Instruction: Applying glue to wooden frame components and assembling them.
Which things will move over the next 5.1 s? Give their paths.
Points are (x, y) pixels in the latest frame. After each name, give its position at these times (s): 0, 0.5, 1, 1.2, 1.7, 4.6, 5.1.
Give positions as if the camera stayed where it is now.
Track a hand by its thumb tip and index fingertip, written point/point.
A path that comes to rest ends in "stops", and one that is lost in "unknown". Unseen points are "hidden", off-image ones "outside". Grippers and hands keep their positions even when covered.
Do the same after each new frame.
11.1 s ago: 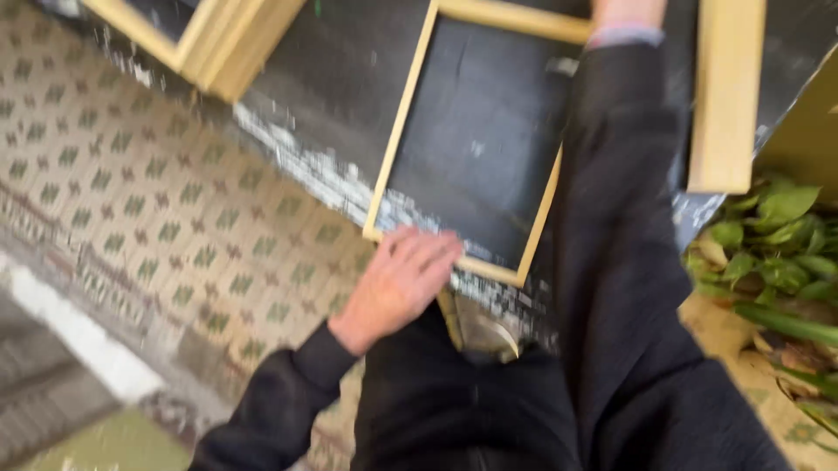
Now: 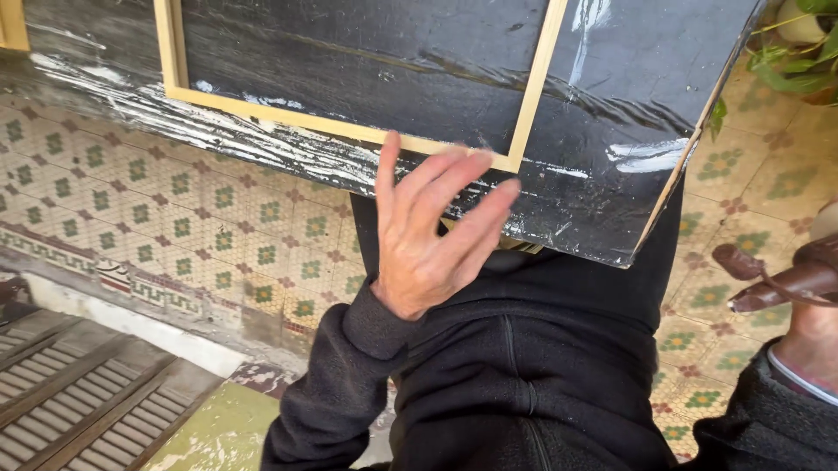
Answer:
light wooden rectangular frame: (367, 20) (367, 20) (346, 53) (366, 44) (347, 110) stops
white glue bottle with brown nozzle: hidden hidden outside outside (604, 188) hidden hidden
left hand: (503, 213)/(515, 187) (564, 338)/(593, 314) (503, 142)/(496, 65) (396, 198)/(401, 176) (464, 221)/(400, 176) (474, 251)/(438, 201) (516, 370)/(487, 324)

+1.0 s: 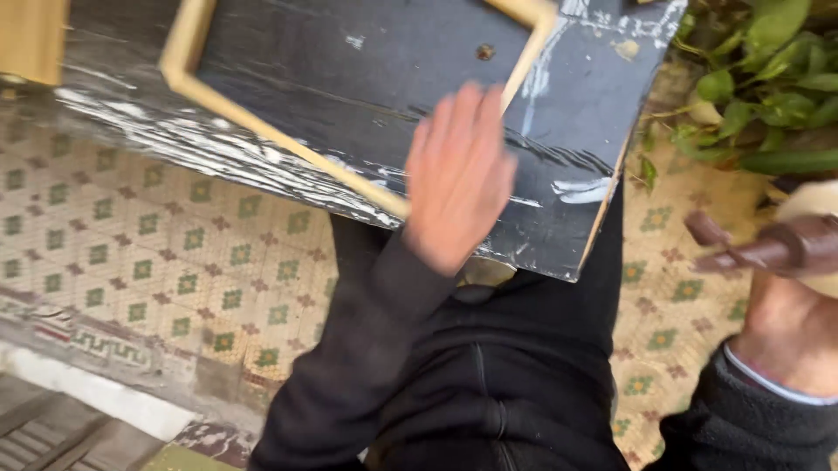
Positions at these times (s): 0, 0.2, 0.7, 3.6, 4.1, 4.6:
light wooden rectangular frame: (360, 65) (376, 61) (354, 118) stops
white glue bottle with brown nozzle: (822, 235) (780, 217) (586, 191) hidden hidden (816, 305)
left hand: (496, 152)/(494, 83) (394, 202)/(401, 181) (460, 221)/(403, 176) (466, 254)/(437, 201) (504, 367)/(479, 317) (457, 332)/(553, 318)
right hand: outside outside/(786, 226) (617, 222)/(600, 159) unknown

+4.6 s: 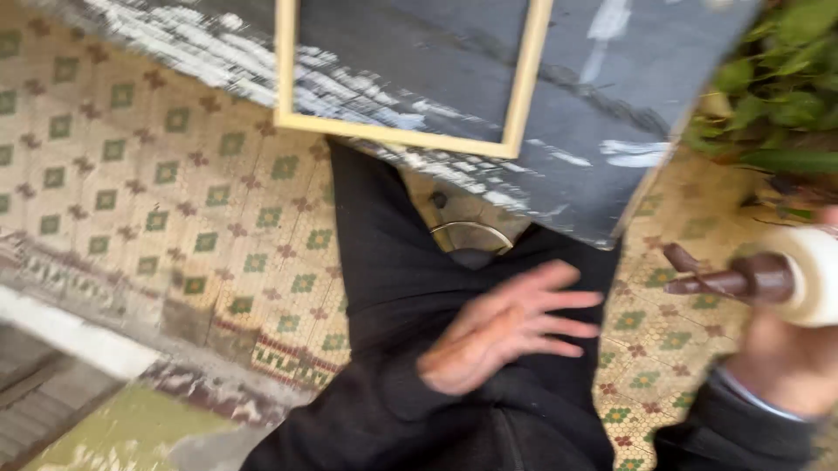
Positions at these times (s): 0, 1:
light wooden rectangular frame: (412, 13) (333, 25)
left hand: (487, 286)/(575, 278) (376, 120)/(386, 46)
right hand: outside/(828, 253) outside/(801, 231)

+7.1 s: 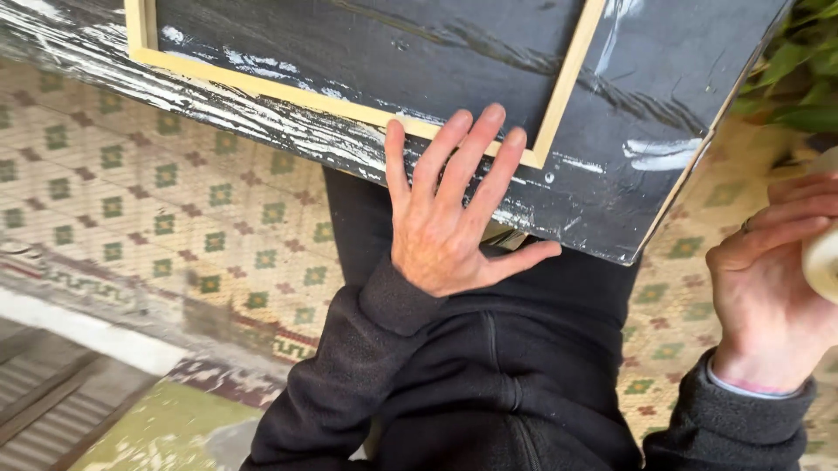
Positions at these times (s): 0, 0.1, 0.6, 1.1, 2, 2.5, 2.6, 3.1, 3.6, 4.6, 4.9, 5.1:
white glue bottle with brown nozzle: (826, 262) (815, 262) (811, 267) (802, 271) (791, 275) (779, 275) (775, 273) (772, 268) (797, 243) (784, 236) (786, 245) (787, 254)
left hand: (558, 240)/(518, 136) (558, 242)/(527, 139) (549, 229)/(536, 155) (500, 171)/(493, 125) (577, 248)/(539, 173) (574, 214)/(546, 131) (571, 206)/(547, 126) (549, 197)/(551, 123) (569, 188)/(586, 98) (529, 149)/(566, 76) (561, 150)/(561, 57) (543, 216)/(511, 176)
right hand: outside outside (837, 222)/(826, 214) (822, 227)/(820, 221) (806, 241)/(804, 230) (792, 243)/(792, 231) (788, 241)/(789, 231) (781, 239)/(782, 230) outside/(802, 230) (789, 225)/(771, 217) (792, 232)/(764, 227) (799, 239)/(766, 230)

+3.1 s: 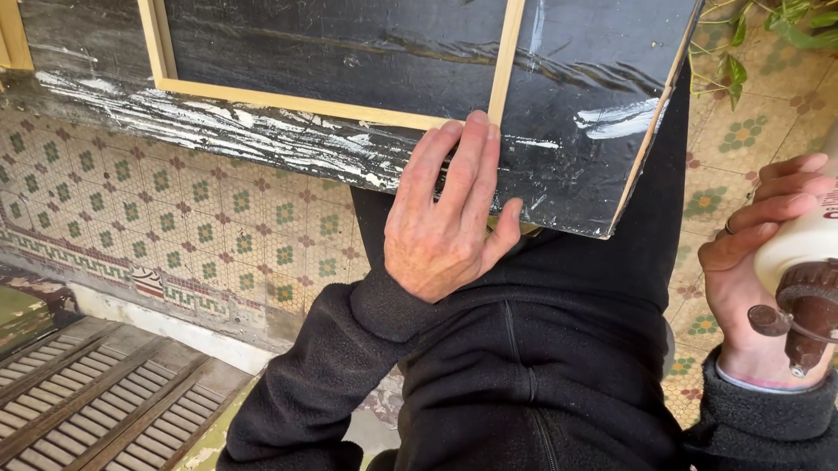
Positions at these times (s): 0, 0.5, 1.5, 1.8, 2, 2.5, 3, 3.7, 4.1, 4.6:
white glue bottle with brown nozzle: (809, 246) (832, 216) (814, 209) (817, 219) (816, 230) (801, 233) (820, 239) (818, 242) (812, 239) outside
left hand: (511, 197)/(491, 128) (527, 187)/(512, 100) (484, 153)/(477, 87) (512, 150)/(463, 72) (496, 218)/(439, 189) (430, 228)/(410, 211) (460, 265)/(469, 272) (460, 274)/(480, 270) (413, 219)/(470, 223) (459, 294)/(464, 280)
right hand: (820, 211)/(817, 201) outside/(831, 201) (824, 194)/(791, 189) (825, 203)/(786, 200) (833, 212)/(786, 205) (807, 224)/(773, 216) (825, 219)/(790, 219) outside/(790, 225) (824, 231)/(774, 222) outside/(806, 229)

